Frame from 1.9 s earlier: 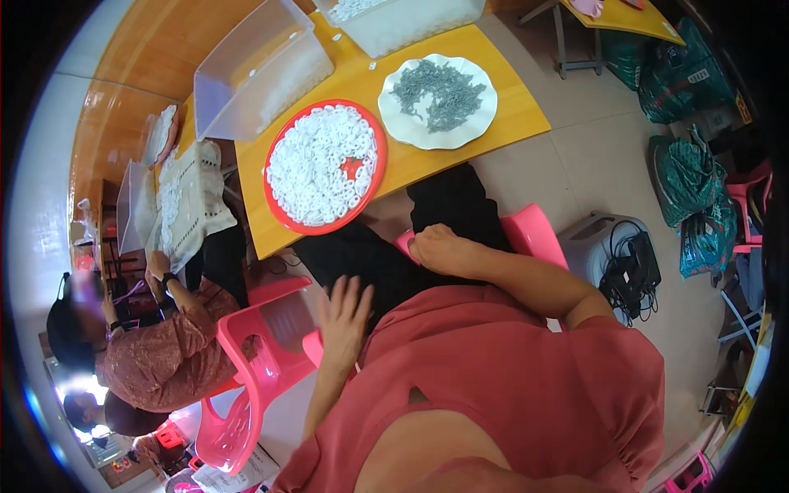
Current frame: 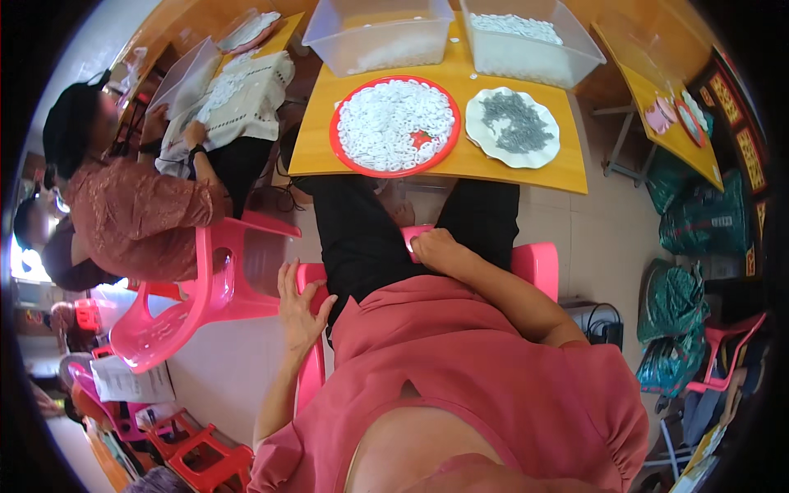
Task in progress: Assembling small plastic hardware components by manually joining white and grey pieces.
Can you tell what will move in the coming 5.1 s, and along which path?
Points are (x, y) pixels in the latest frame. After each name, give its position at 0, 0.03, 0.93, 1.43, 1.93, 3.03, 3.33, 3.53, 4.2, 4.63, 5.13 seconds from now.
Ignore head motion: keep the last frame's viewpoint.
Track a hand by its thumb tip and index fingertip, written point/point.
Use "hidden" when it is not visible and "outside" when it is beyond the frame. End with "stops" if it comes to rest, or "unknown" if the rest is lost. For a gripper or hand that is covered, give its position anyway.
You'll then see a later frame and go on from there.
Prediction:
small white plastic piece: hidden hidden hidden hidden hidden hidden hidden hidden hidden (405, 130) (359, 190)
left hand: (332, 299)/(321, 284) (331, 298)/(320, 284) (336, 285)/(333, 281) (337, 289)/(333, 284) (336, 288)/(332, 284) (352, 186)/(353, 169) (384, 141)/(388, 137) (396, 132)/(400, 128) (411, 141)/(415, 137) (413, 140)/(408, 133) (371, 188)/(368, 180)
right hand: (418, 252)/(420, 250) (418, 253)/(419, 251) (430, 243)/(435, 232) (426, 246)/(430, 235) (428, 246)/(434, 236) (421, 250)/(424, 247) (416, 251)/(420, 248) (418, 251)/(421, 247) (418, 251)/(420, 252) (415, 254)/(417, 252) (484, 149)/(484, 152)

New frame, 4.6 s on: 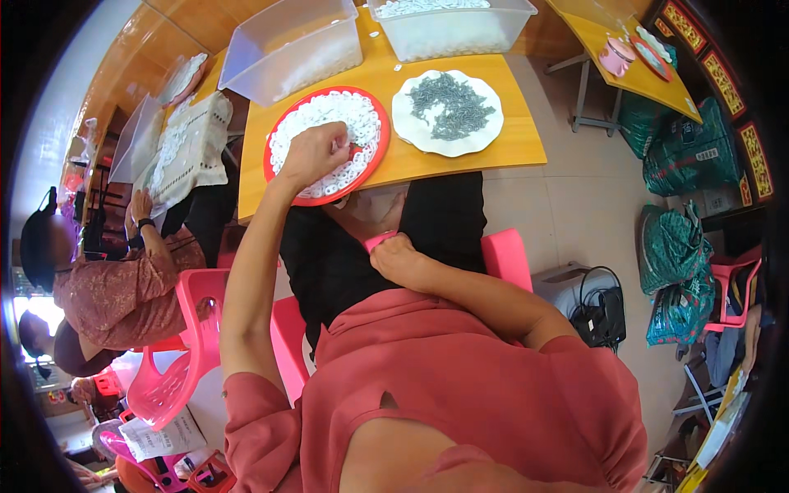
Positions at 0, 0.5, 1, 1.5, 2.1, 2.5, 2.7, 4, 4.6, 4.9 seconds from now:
small white plastic piece: (335, 145) (298, 223) (311, 221) (313, 221) (315, 220) (319, 216) (314, 218) (279, 230) stops
left hand: (346, 153)/(340, 148) (309, 219)/(304, 211) (319, 221)/(315, 212) (318, 220)/(315, 210) (322, 220)/(318, 212) (321, 217)/(317, 207) (325, 220)/(322, 210) (277, 238)/(274, 220) stops
right hand: (383, 264)/(386, 261) (418, 145)/(420, 147) (448, 98)/(448, 99) (451, 102)/(451, 102) (451, 101)/(451, 101) (448, 98)/(450, 98) (452, 103)/(457, 102) (287, 228)/(267, 217) (287, 226)/(266, 216) (285, 224)/(267, 210)

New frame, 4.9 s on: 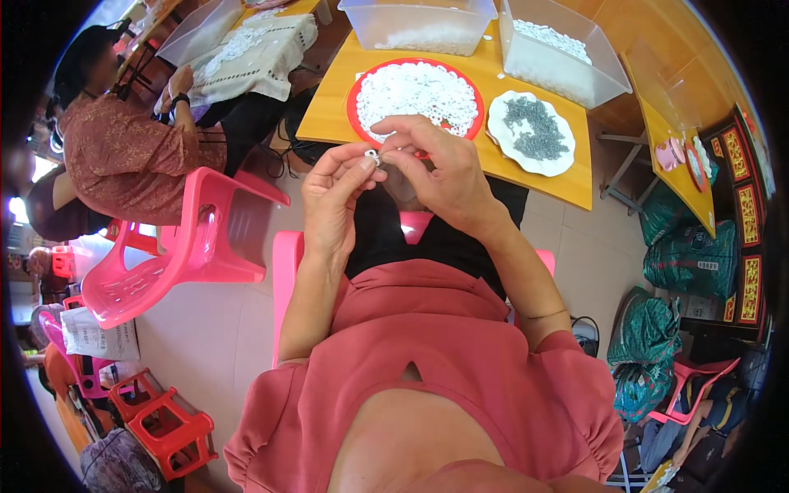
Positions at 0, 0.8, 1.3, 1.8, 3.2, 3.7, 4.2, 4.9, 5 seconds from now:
small white plastic piece: (371, 155) (374, 157) (379, 157) (378, 153) (371, 168) (374, 178) (390, 178) (324, 155) (330, 157)
small grey metal spring: (378, 157) (378, 155) (383, 154) hidden (375, 170) (378, 178) hidden hidden hidden
left hand: (367, 161)/(367, 147) (375, 162)/(371, 149) (380, 163)/(377, 147) (377, 163)/(379, 148) (370, 174)/(381, 163) (368, 176)/(371, 184) (384, 182)/(384, 188) (310, 151)/(329, 162) (317, 153)/(335, 164)
right hand: (396, 152)/(387, 130) (395, 154)/(403, 132) (399, 161)/(405, 157) (399, 166)/(401, 165) (397, 180)/(398, 178) (395, 182)/(396, 179) (406, 187)/(405, 181) (434, 122)/(432, 118) (437, 115)/(433, 115)

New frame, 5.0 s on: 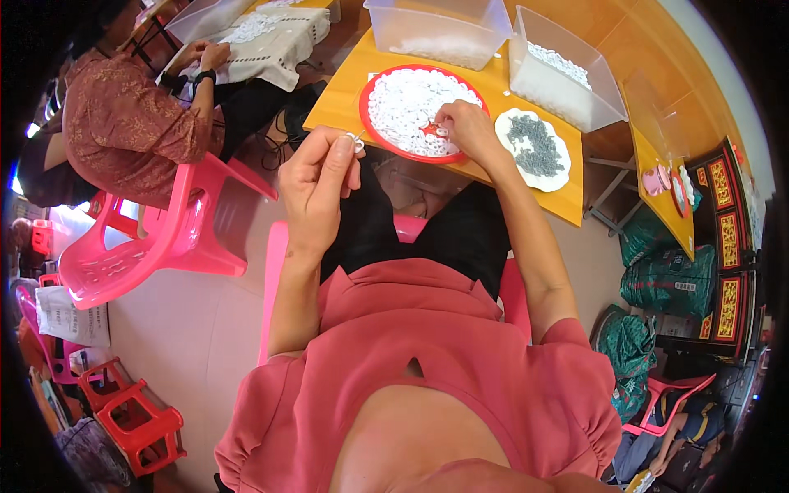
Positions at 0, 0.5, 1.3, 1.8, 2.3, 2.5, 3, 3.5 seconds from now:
small white plastic piece: (356, 144) (373, 143) (398, 156) stops
small white plastic piece: (441, 131) (432, 131) (406, 134) (404, 135) (404, 132) (401, 135) (394, 144) (399, 148)
left hand: (345, 139)/(359, 153) (365, 138)/(375, 154) (392, 150)/(400, 163) (392, 153)/(397, 165) (388, 152)/(392, 165) (385, 151)/(390, 164) (389, 152)/(393, 164) (398, 157)/(402, 132)
right hand: (444, 122)/(439, 121) (439, 124)/(442, 125) (420, 135)/(403, 127) (419, 136)/(401, 128) (419, 133)/(401, 122) (418, 134)/(399, 124) (412, 145)/(399, 135) (416, 148)/(425, 125)

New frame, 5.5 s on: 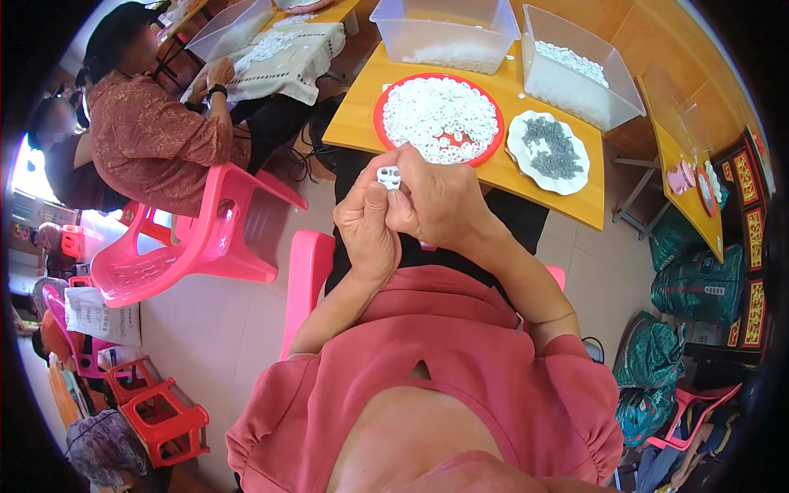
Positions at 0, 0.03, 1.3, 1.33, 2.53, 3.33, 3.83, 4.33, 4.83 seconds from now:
small white plastic piece: (390, 181) (390, 182) (389, 172) (387, 171) (392, 165) (387, 160) (384, 157) (394, 159) (391, 161)
small white plastic piece: (388, 174) (388, 174) (387, 164) (384, 164) (390, 161) (387, 157) (384, 155) (393, 156) (391, 159)
left hand: (372, 181)/(393, 155) (371, 182)/(393, 156) (380, 168)/(396, 147) (381, 168)/(395, 148) (373, 161)/(399, 143) (370, 158)/(393, 140) (366, 159)/(387, 140) (379, 156)/(400, 142) (380, 160)/(394, 143)
right hand: (389, 193)/(400, 172) (388, 194)/(399, 172) (404, 156)/(391, 175) (404, 156)/(391, 176) (389, 185)/(402, 166) (384, 179)/(398, 149) (392, 164)/(397, 164) (414, 152)/(405, 177) (414, 149)/(399, 174)

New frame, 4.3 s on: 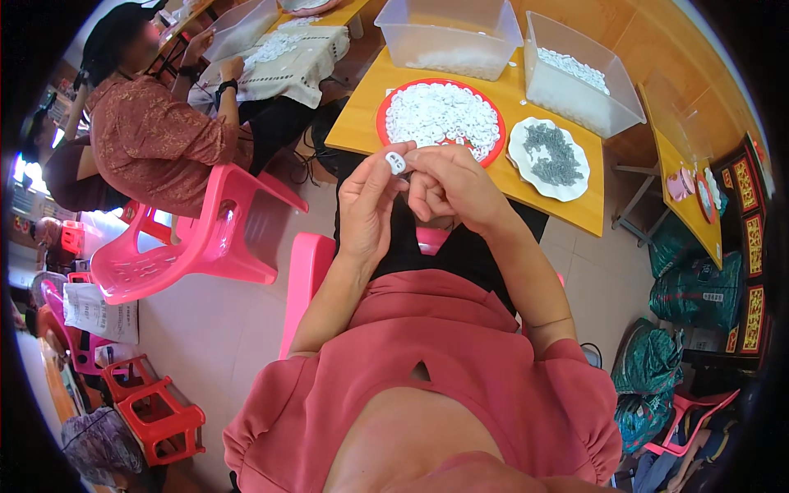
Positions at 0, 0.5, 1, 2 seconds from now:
small white plastic piece: (396, 164) (393, 166) (393, 171) (453, 118)
small white plastic piece: (394, 161) (393, 164) (393, 168) (453, 115)
left hand: (381, 161)/(402, 147) (382, 165)/(396, 148) (386, 166)/(398, 154) (355, 154)/(375, 147)
right hand: (416, 158)/(406, 183) (416, 154)/(401, 179) (410, 158)/(397, 182) (465, 108)/(465, 144)

